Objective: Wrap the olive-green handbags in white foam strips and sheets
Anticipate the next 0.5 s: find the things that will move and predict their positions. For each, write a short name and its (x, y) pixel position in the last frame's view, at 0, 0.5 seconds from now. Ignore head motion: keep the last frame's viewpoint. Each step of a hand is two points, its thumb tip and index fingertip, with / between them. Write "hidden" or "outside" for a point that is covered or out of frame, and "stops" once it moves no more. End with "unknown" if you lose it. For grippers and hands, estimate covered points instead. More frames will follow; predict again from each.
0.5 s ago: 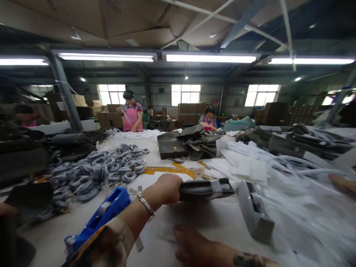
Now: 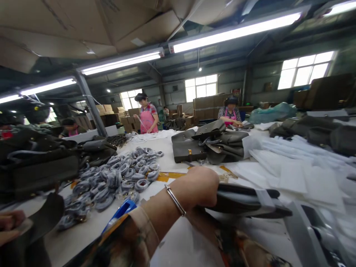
olive-green handbag with gold clasp: (239, 202) (243, 212)
left hand: (209, 199)/(211, 192) (209, 213)/(211, 204)

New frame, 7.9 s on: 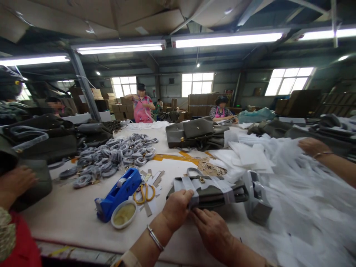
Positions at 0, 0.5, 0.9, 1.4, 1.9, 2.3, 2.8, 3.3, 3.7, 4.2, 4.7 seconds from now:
olive-green handbag with gold clasp: (207, 191) (206, 191) (207, 184) (202, 176) (204, 197) (203, 197) (204, 195) (204, 195) (202, 191) (203, 190) (203, 195)
white foam strip: (190, 191) (192, 191) (191, 185) (188, 180) (191, 211) (192, 216) (192, 216) (193, 216) (194, 206) (192, 201) (194, 212)
left hand: (186, 206)/(193, 195) (186, 205)/(194, 189) (183, 190)/(189, 182) (183, 183)/(187, 174) (186, 216)/(192, 211) (189, 217)/(192, 212) (190, 212)/(192, 206) (191, 221)/(193, 207) (189, 210)/(192, 203) (186, 209)/(191, 197) (190, 215)/(193, 211)
right hand: (200, 222)/(189, 213) (200, 222)/(190, 216) (202, 209)/(194, 192) (200, 233)/(199, 231) (202, 263)/(198, 258) (204, 241)/(199, 238) (192, 214)/(188, 205) (192, 209)/(190, 208) (203, 219)/(197, 214) (210, 249)/(197, 234) (213, 258)/(204, 252)

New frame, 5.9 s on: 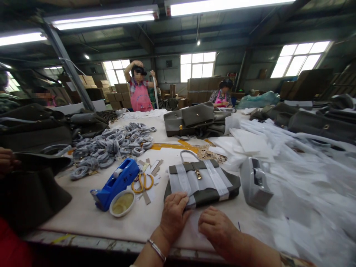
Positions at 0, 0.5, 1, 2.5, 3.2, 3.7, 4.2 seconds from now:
white foam strip: (190, 200) (191, 200) (186, 188) (184, 189) (184, 191) stops
left hand: (190, 210)/(190, 199) (189, 207)/(190, 200) (188, 200)/(188, 206) (184, 199)/(186, 207) (185, 202)/(181, 191) (185, 203)/(187, 199) (184, 205)/(185, 207)
right hand: (203, 229)/(204, 239) (206, 249)/(210, 252) (185, 188)/(190, 192) (192, 199)/(184, 189) (191, 200)/(183, 193) (193, 199)/(186, 193) (192, 198)/(190, 204)

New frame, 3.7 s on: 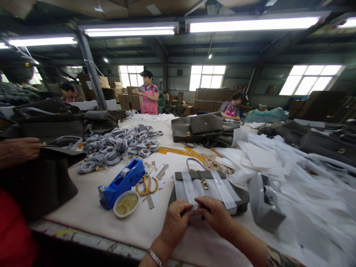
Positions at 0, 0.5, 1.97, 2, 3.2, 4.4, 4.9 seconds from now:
white foam strip: (192, 200) (192, 201) (195, 209) (195, 209) (196, 210) (190, 193) (189, 190)
left hand: (191, 212)/(194, 208) (191, 214)/(192, 216) (192, 219)/(196, 212) (192, 219)/(196, 212) (192, 211)/(196, 205) (188, 208)/(192, 209) (198, 212)/(196, 201)
right hand: (200, 209)/(193, 202) (200, 208)/(197, 214) (201, 234)/(200, 238) (200, 235)/(200, 239) (207, 257)/outside (189, 193)/(191, 199) (191, 189)/(190, 191)

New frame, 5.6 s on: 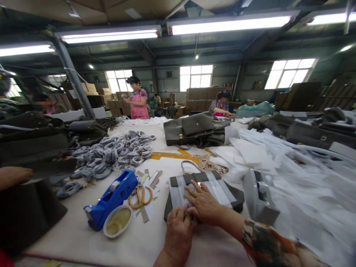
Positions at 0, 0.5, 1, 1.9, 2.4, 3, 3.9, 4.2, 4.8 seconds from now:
piece of clear tape: hidden hidden hidden hidden hidden hidden (267, 198) (275, 210) (188, 204)
right hand: (188, 209)/(183, 194) (275, 189)/(272, 195) unknown

